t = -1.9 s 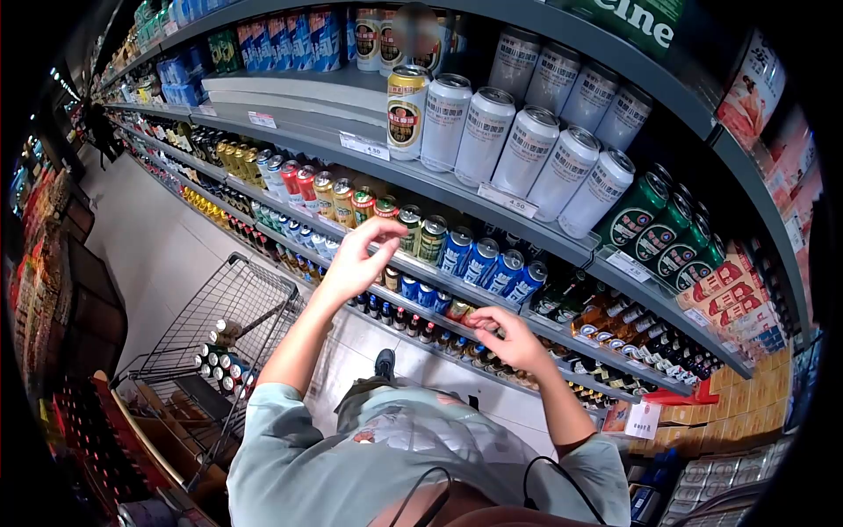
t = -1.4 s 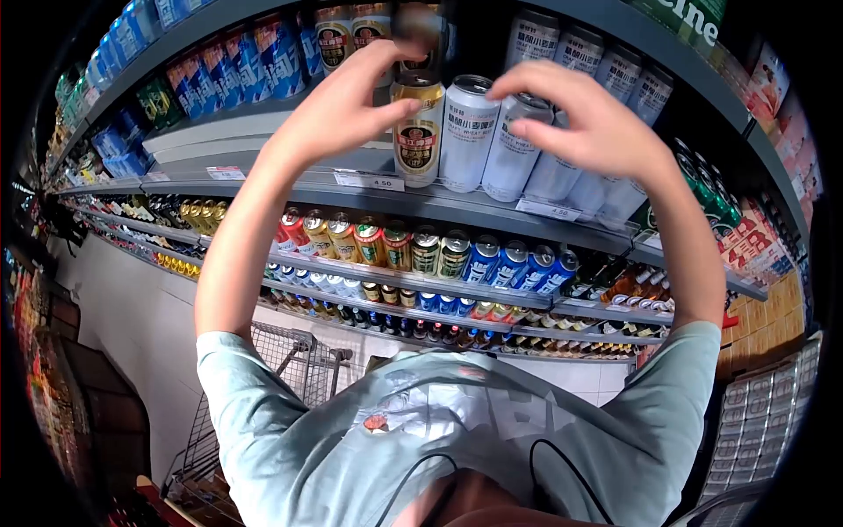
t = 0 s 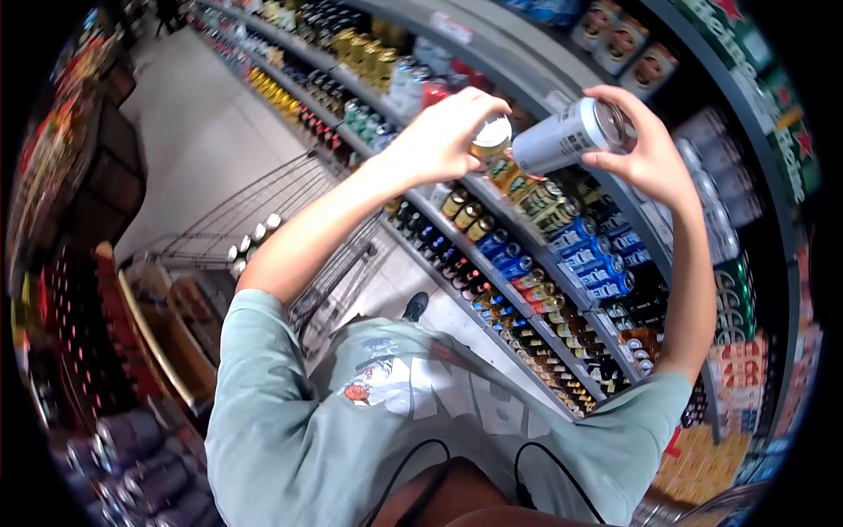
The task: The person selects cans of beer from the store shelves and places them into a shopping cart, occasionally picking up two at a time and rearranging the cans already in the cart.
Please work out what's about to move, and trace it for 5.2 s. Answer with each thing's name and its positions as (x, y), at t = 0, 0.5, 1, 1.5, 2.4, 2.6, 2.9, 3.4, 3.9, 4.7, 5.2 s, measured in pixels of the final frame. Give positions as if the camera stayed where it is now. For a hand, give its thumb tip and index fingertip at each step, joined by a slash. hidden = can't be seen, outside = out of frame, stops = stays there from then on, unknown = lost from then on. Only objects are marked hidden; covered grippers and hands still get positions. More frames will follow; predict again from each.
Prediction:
gold and white beer can: (491, 140) (295, 254) (273, 240) (276, 241) (276, 246) (276, 245) (276, 243) (274, 243) (265, 237) stops
tall white beer can: (569, 136) (346, 222) (289, 227) (291, 236) (282, 232) stops
left hand: (482, 159)/(505, 110) (292, 264)/(287, 239) (266, 247)/(262, 225) (267, 244)/(265, 227) (268, 245)/(263, 230) (269, 246)/(264, 230) (269, 245)/(262, 228) (269, 243)/(259, 228) (266, 238)/(256, 225) (280, 259)/(279, 254) (378, 244)/(379, 242)
right hand: (592, 160)/(588, 95) (355, 232)/(342, 198) (290, 233)/(285, 209) (289, 239)/(286, 223) (278, 233)/(276, 219) (277, 233)/(277, 218) (277, 236)/(277, 217) (278, 237)/(277, 215) (278, 237)/(278, 214) (315, 263)/(317, 271) (455, 281)/(450, 286)

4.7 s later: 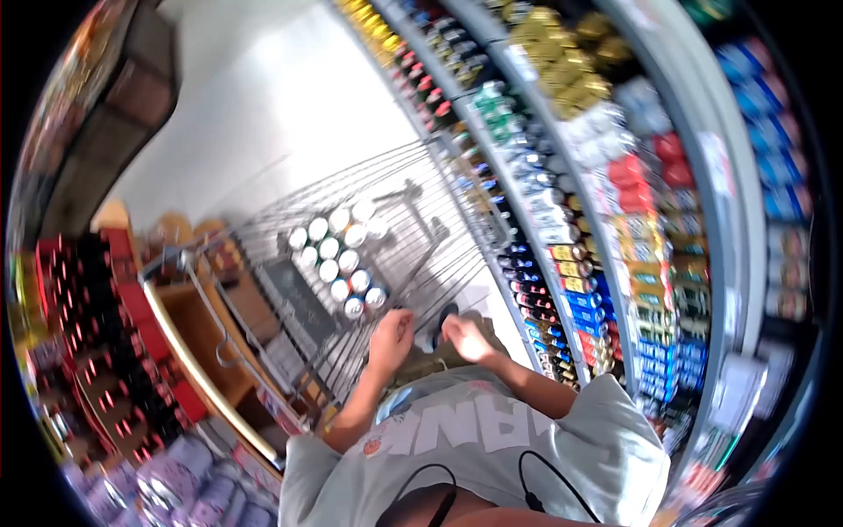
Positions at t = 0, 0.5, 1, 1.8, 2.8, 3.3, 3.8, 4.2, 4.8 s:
tall white beer can: hidden (744, 374) (744, 374) (745, 376) (748, 401) (673, 392) (479, 347) (396, 270) (373, 255)
tall white beer can: hidden (741, 394) (741, 394) (740, 395) (746, 428) (703, 420) (555, 325) (422, 257) (391, 248)
left hand: (409, 323)/(409, 316) (541, 354)/(542, 350) (718, 434)/(725, 432) (752, 389)/(766, 378) (739, 412)/(758, 411) (658, 416)/(692, 410) (486, 367)/(492, 347) (397, 286)/(396, 261) (372, 261)/(372, 245)
right hand: (448, 328)/(447, 337) (575, 379)/(569, 382) (687, 445)/(688, 442) (742, 408)/(762, 391) (739, 436)/(760, 432) (693, 437)/(725, 419) (559, 344)/(574, 309) (427, 269)/(427, 239) (390, 255)/(390, 234)

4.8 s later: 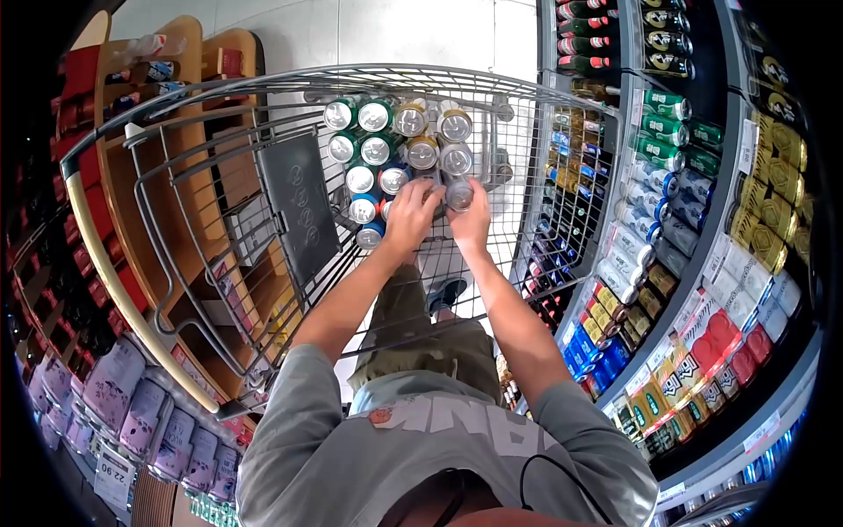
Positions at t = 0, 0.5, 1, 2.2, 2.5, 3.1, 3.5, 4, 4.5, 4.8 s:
left hand: (428, 206)/(443, 189) (429, 198)/(441, 179) (432, 199)/(444, 175) (541, 413)/(547, 417) (523, 465)/(515, 470) (500, 488)/(492, 487) (545, 511)/(539, 507) outside outside outside
right hand: (453, 204)/(470, 179) (449, 194)/(472, 172) (449, 199)/(477, 170) (514, 428)/(525, 413) (494, 482)/(505, 468) (484, 489)/(492, 481) (535, 521)/(550, 515) outside outside outside

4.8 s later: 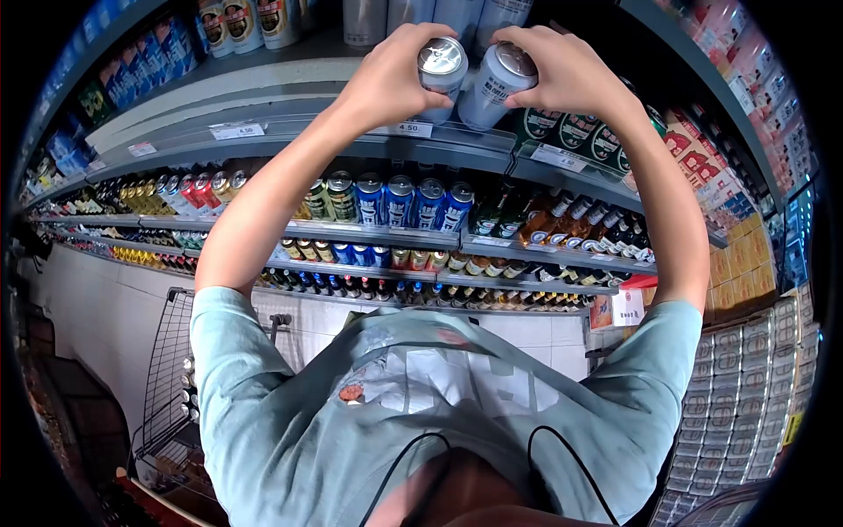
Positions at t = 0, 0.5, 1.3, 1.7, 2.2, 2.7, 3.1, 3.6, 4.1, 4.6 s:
tall white beer can: (440, 79) (369, 285) (282, 437) (220, 410) (205, 385) (223, 383) stops
tall white beer can: (497, 86) (447, 237) (281, 399) (212, 383) (215, 359) (231, 366) stops
wire shopping cart: (174, 389) (174, 389) (174, 389) (174, 389) (174, 389) (174, 389) (174, 389) (174, 389) (174, 389) (125, 383)
left hand: (440, 97)/(449, 35) (383, 326)/(357, 277) (286, 444)/(257, 437) (212, 419)/(191, 410) (196, 390)/(178, 381) (212, 383)/(204, 374) (216, 386)/(207, 378) (215, 388)/(204, 379) (222, 405)/(219, 401) (235, 407)/(235, 406)
right hand: (512, 99)/(500, 39) (469, 270)/(453, 202) (286, 413)/(256, 393) (212, 396)/(191, 374) (211, 368)/(203, 347) (228, 370)/(221, 355) (224, 375)/(217, 360) (223, 380)/(215, 362) (218, 369)/(212, 352) (238, 361)/(238, 359)

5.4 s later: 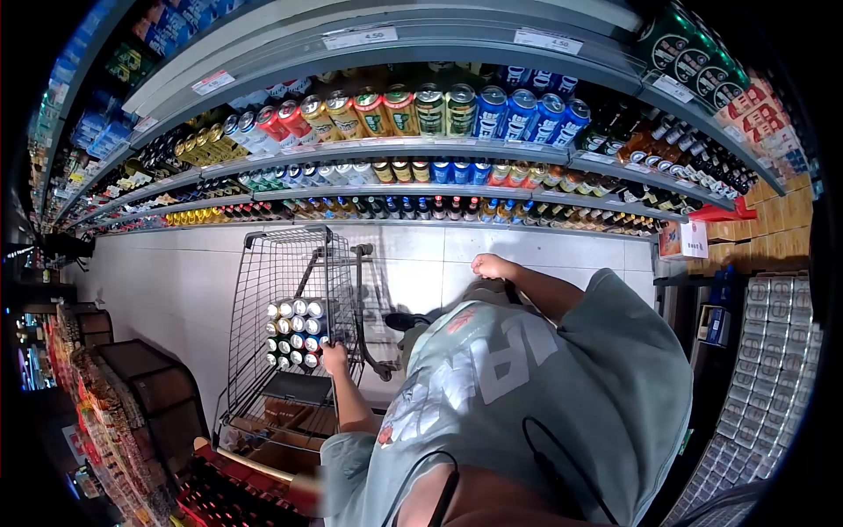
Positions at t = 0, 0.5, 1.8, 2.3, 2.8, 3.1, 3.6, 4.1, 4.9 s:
pair of blue beer cans: (557, 120) (557, 120) (554, 122) (561, 122) (445, 260) (368, 339) (378, 339) (387, 335) (384, 336)
wire shopping cart: (287, 336) (299, 338) (333, 351) (343, 348) (357, 377) stops
left hand: (338, 342)/(330, 342) (340, 339)/(333, 348) (412, 351)/(388, 355) (417, 348)/(396, 355) (448, 313)/(457, 306) (406, 359)/(403, 354) (379, 354)/(392, 337) (387, 346)/(388, 327) (379, 348)/(384, 327)
right hand: (472, 271)/(469, 268) (550, 266)/(545, 262) (552, 128)/(551, 90) (566, 132)/(568, 92) (468, 268)/(429, 238) (385, 339)/(346, 333) (377, 341)/(352, 342) (386, 333)/(366, 339) (384, 331)/(372, 338)

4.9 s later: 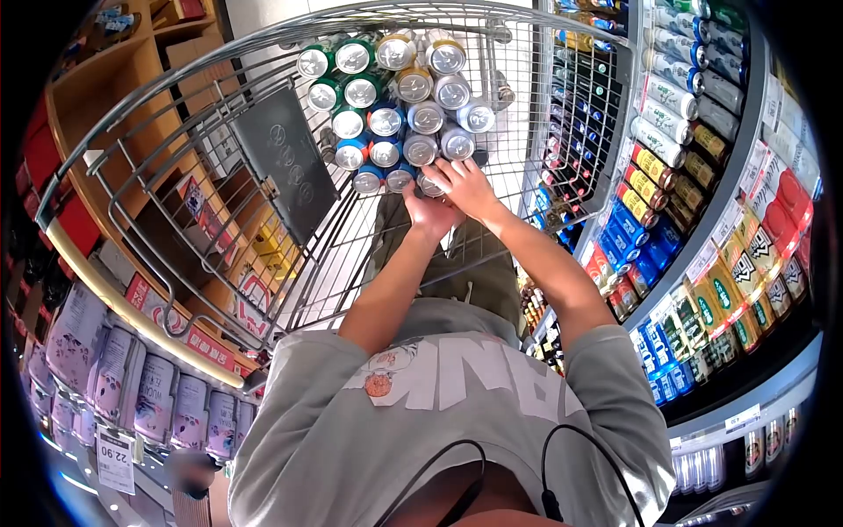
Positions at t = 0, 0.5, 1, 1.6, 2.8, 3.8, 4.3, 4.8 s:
tall white beer can: (476, 117) (476, 117) (494, 110) (480, 121) (467, 117) (468, 121) (464, 124) (471, 123)
left hand: (410, 179)/(442, 169) (393, 201)/(391, 193) (352, 155)/(329, 147) (354, 156)/(334, 145) (364, 152)/(333, 134) (351, 152)/(332, 141) (358, 155)/(340, 139) (357, 158)/(337, 140)
right hand: (444, 183)/(426, 167) (458, 185)/(451, 173) (506, 130)/(520, 98) (470, 141)/(493, 115) (450, 147)/(480, 113) (460, 142)/(480, 119) (450, 143)/(478, 118) (459, 142)/(483, 117)

